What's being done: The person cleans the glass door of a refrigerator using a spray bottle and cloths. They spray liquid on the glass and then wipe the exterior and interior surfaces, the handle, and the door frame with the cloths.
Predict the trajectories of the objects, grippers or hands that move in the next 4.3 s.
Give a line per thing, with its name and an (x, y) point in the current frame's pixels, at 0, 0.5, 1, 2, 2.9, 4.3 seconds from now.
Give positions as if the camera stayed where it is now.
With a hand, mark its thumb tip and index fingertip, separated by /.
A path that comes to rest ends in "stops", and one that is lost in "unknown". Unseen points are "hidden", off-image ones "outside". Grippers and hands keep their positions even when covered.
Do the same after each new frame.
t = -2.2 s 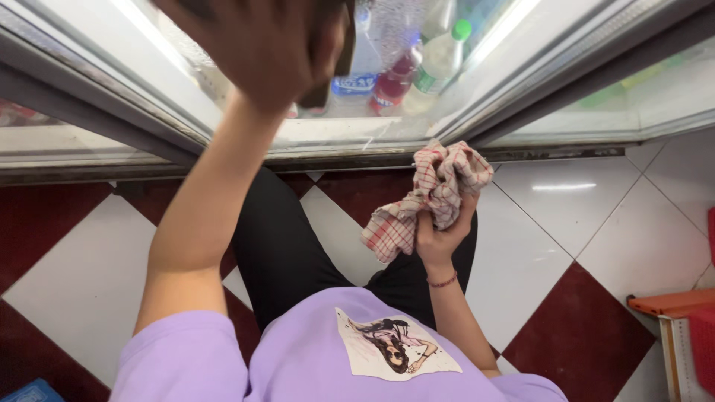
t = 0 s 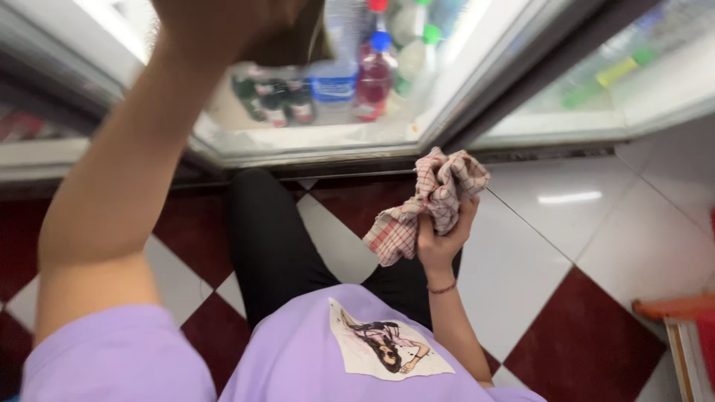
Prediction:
olive green cloth: hidden (337, 85) (339, 55) (433, 96) (561, 122) hidden
red and white checkered cloth: (430, 201) (451, 209) (425, 206) (425, 210) (440, 225) hidden
right hand: (424, 207)/(453, 184) (444, 216)/(470, 196) (418, 212)/(438, 191) (421, 217)/(443, 197) (439, 232)/(464, 219) unknown

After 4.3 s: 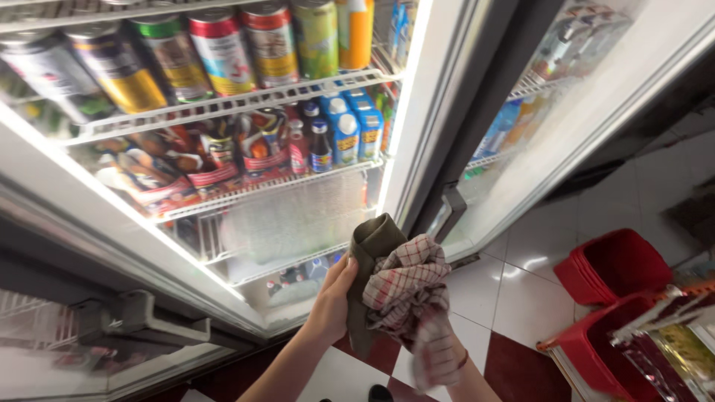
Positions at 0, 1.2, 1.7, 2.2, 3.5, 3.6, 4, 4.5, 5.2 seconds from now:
olive green cloth: (369, 262) (362, 186) (383, 154) (392, 149) (466, 164) (469, 171) (451, 183) (405, 194) (331, 222)
red and white checkered cloth: (408, 290) (35, 13) outside outside (465, 78) (410, 148) outside (299, 134) (219, 259)
left hand: (356, 259)/(374, 243) (156, 62)/outside outside outside (456, 96)/(480, 76) (415, 163)/(439, 145) (375, 19)/outside (307, 167)/(323, 138) (254, 257)/(232, 241)
right hand: (423, 284)/(405, 274) (382, 189)/(389, 159) (374, 166)/(405, 138) (389, 161)/(412, 134) (456, 181)/(477, 134) (460, 185)/(480, 142) (451, 185)/(464, 157) (404, 194)/(413, 162) (330, 221)/(327, 190)

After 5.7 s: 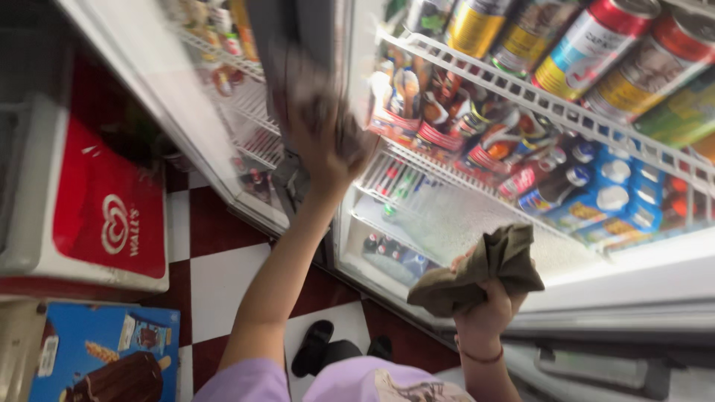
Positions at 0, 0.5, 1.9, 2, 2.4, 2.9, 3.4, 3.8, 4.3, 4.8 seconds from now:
olive green cloth: (480, 274) (476, 283) outside outside outside (605, 389) (420, 277) (325, 232) (311, 237) (306, 229)
red and white checkered cloth: (324, 117) (377, 114) (554, 295) (644, 288) (572, 322) (495, 214) (357, 259) (291, 231) (283, 240) (278, 235)
glass refrigerator door: (492, 151) (492, 151) (492, 151) (492, 151) (492, 151) (492, 151) (492, 151) (442, 206) (434, 219) (421, 216)
left hand: (378, 135)/(337, 99) (408, 161)/(408, 123) (556, 318)/(582, 330) (642, 327)/(685, 338) (579, 339)/(608, 354) (499, 247)/(524, 249) (347, 280)/(364, 253) (289, 245)/(296, 212) (284, 250)/(292, 199) (286, 247)/(301, 203)
right hand: (480, 275)/(504, 238) (473, 285)/(499, 265) outside outside outside (598, 396)/(634, 378) (446, 287)/(443, 266) (327, 235)/(337, 215) (300, 244)/(317, 209) (288, 224)/(319, 209)

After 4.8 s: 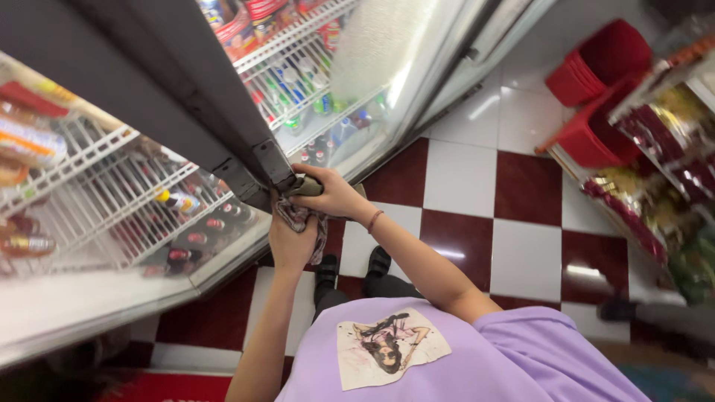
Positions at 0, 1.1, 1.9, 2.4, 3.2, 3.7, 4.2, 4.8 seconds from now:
olive green cloth: (307, 186) (431, 272) (495, 317) (510, 275) (592, 211) (541, 161) (608, 117) (668, 60)
red and white checkered cloth: (299, 218) (370, 277) (438, 282) (495, 260) (534, 137) (519, 139) (559, 127) (624, 108)
glass refrigerator door: (330, 78) (466, 153) (592, 155) (630, 117) (687, 41) outside outside outside
left hand: (316, 214)/(274, 183) (358, 282)/(384, 256) (425, 283)/(470, 269) (486, 260)/(532, 263) (531, 136)/(540, 120) (538, 146)/(546, 140) (599, 128)/(647, 89) (638, 60)/(662, 36)
right hand: (295, 202)/(290, 167) (410, 268)/(430, 246) (507, 291)/(516, 296) (503, 258)/(556, 265) (625, 205)/(651, 215) (565, 152)/(593, 141) (619, 132)/(603, 126) (677, 93)/(680, 68)

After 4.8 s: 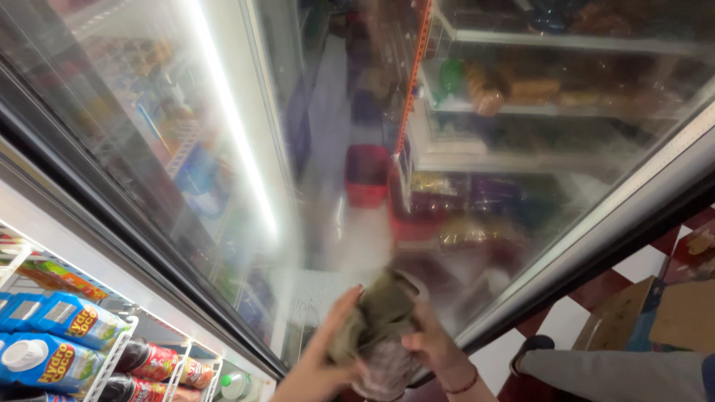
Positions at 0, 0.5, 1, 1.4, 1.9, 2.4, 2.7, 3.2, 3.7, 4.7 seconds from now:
olive green cloth: (374, 315) (299, 273) outside outside outside outside outside outside outside (358, 197)
red and white checkered cloth: (388, 366) (418, 307) (417, 298) (459, 235) (446, 178) (447, 193) (475, 193) (508, 202) (531, 216) (468, 240)
glass refrigerator door: (363, 168) (363, 168) (379, 161) (358, 137) (318, 111) (325, 113) (336, 98) (361, 108) (373, 124) (346, 179)
left hand: (354, 346)/(355, 293) (274, 288)/(283, 265) (360, 87)/outside outside outside outside (510, 59)/outside (573, 60)/outside (603, 9)/outside (330, 214)/(359, 186)
right hand: (405, 339)/(392, 282) (424, 327)/(430, 284) (438, 312)/(435, 296) (482, 253)/(490, 236) (431, 212)/(453, 173) (432, 206)/(464, 183) (452, 201)/(494, 184) (477, 213)/(541, 200) (488, 220)/(550, 205) (416, 235)/(442, 232)

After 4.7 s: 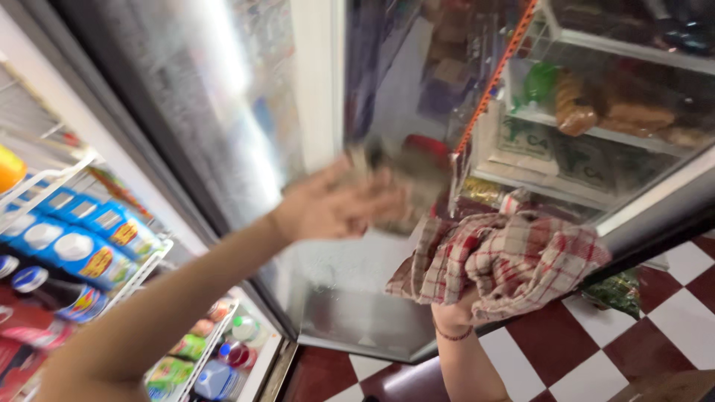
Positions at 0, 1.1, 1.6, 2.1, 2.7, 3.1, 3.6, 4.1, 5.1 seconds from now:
olive green cloth: (400, 184) (268, 77) (279, 238) (145, 185) (185, 176) (179, 178) (167, 184) (160, 174) (162, 167)
red and white checkered cloth: (508, 262) (424, 257) (434, 255) (263, 138) outside (247, 83) outside outside outside
glass refrigerator door: (391, 162) (356, 180) (348, 178) (318, 146) (308, 64) (326, 47) (296, 46) (337, 88) (354, 91)
left hand: (365, 195)/(403, 173) (283, 130)/(265, 78) (284, 250)/(299, 233) (194, 225)/(156, 201) (223, 200)/(204, 172) (229, 200)/(202, 185) (219, 198)/(192, 178) (214, 193)/(177, 161) (224, 186)/(186, 152)
right hand: (452, 242)/(481, 246) (379, 253)/(419, 264) (399, 245)/(440, 249) (237, 185)/(220, 138) outside (245, 107)/(180, 88) (250, 33)/outside outside (689, 56)/outside

